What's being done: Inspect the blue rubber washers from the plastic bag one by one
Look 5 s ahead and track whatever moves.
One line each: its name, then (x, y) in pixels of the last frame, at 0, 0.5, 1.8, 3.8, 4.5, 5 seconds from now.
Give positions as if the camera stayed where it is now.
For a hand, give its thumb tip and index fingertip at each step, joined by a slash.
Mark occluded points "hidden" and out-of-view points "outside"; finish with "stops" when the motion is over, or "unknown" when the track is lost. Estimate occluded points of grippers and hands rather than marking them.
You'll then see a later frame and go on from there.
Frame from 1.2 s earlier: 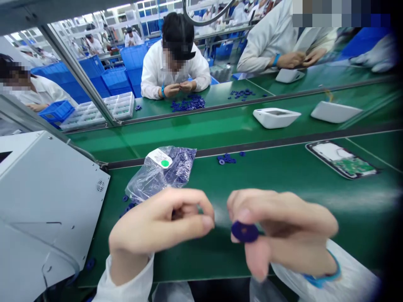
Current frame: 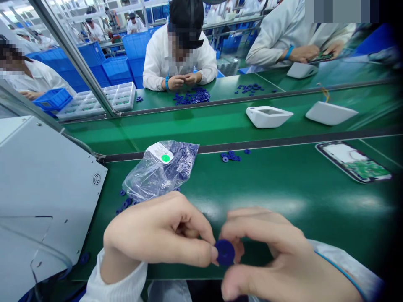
left hand: (217, 260)/(203, 267) (217, 255)/(207, 266) (196, 158)/(196, 165) outside/(262, 276) (306, 282)/(310, 255) (306, 278)/(307, 248)
right hand: (218, 290)/(230, 252) (227, 249)/(245, 291) (200, 182)/(197, 187) (234, 266)/(238, 258) unknown

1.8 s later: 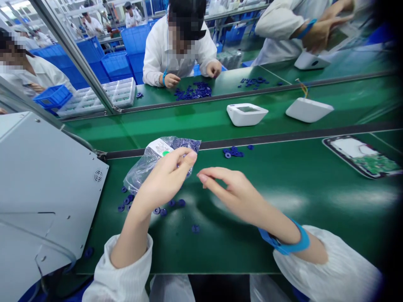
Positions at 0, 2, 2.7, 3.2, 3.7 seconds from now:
left hand: (198, 153)/(198, 161) outside/(265, 272) (310, 279)/(315, 251) (311, 274)/(312, 244) (311, 268)/(315, 242)
right hand: (202, 179)/(199, 183) (236, 261)/(240, 254) unknown

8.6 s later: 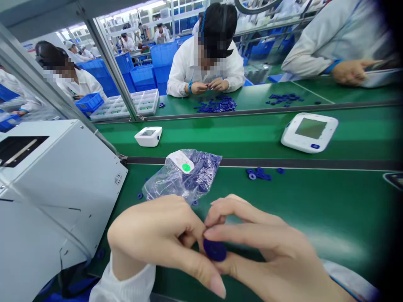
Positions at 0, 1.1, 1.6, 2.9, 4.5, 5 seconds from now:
blue rubber washer: (215, 249) (209, 255) (200, 204) (221, 207) (231, 265) (230, 261)
left hand: (228, 296)/(173, 250) (216, 279)/(177, 258) (193, 196)/(183, 206) (228, 174)/(235, 171) (248, 299)/(216, 262) (244, 285)/(222, 241)
right hand: (205, 251)/(202, 248) (205, 248)/(209, 268) (202, 201)/(205, 211) (234, 204)/(219, 209) (241, 267)/(246, 288) unknown

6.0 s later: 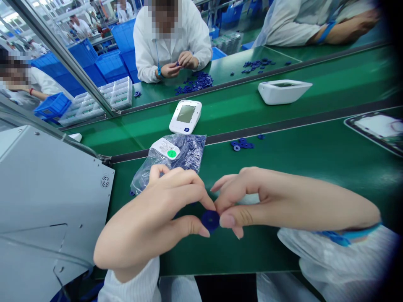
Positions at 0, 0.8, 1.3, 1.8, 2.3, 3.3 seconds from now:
blue rubber washer: (210, 221) (215, 223) (219, 232) (216, 225) (236, 266) outside
left hand: (206, 220)/(210, 216) (197, 210)/(203, 226) (203, 220)/(205, 238) (206, 217)/(202, 234) (242, 279)/(224, 265) outside/(249, 299)
right hand: (214, 220)/(231, 234) (225, 219)/(233, 238) (231, 224)/(236, 245) (214, 228)/(227, 242) (256, 273)/(273, 287) outside

